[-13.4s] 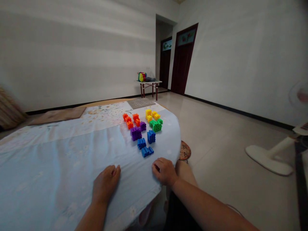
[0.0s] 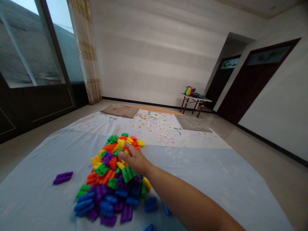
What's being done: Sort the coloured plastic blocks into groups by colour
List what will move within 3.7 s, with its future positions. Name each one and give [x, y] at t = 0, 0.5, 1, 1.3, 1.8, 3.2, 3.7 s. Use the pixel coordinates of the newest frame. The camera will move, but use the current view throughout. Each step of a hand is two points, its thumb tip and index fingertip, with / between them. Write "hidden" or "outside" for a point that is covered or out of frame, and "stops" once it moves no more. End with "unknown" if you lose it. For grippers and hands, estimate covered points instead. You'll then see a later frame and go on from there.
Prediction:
heap of mixed-colour blocks: [114, 178] [117, 175] [117, 175] [117, 175] [117, 175] hidden [121, 174]
blue plastic block: [149, 228] [149, 228] [149, 228] [149, 228] [135, 214] hidden hidden
blue three-peg block: hidden outside outside outside [149, 216] hidden hidden
right hand: [119, 155]/[125, 143] [178, 205]/[175, 183] [180, 207]/[177, 189] outside/[174, 195] outside/[140, 192] [180, 187]/[175, 187] [180, 187]/[175, 188]

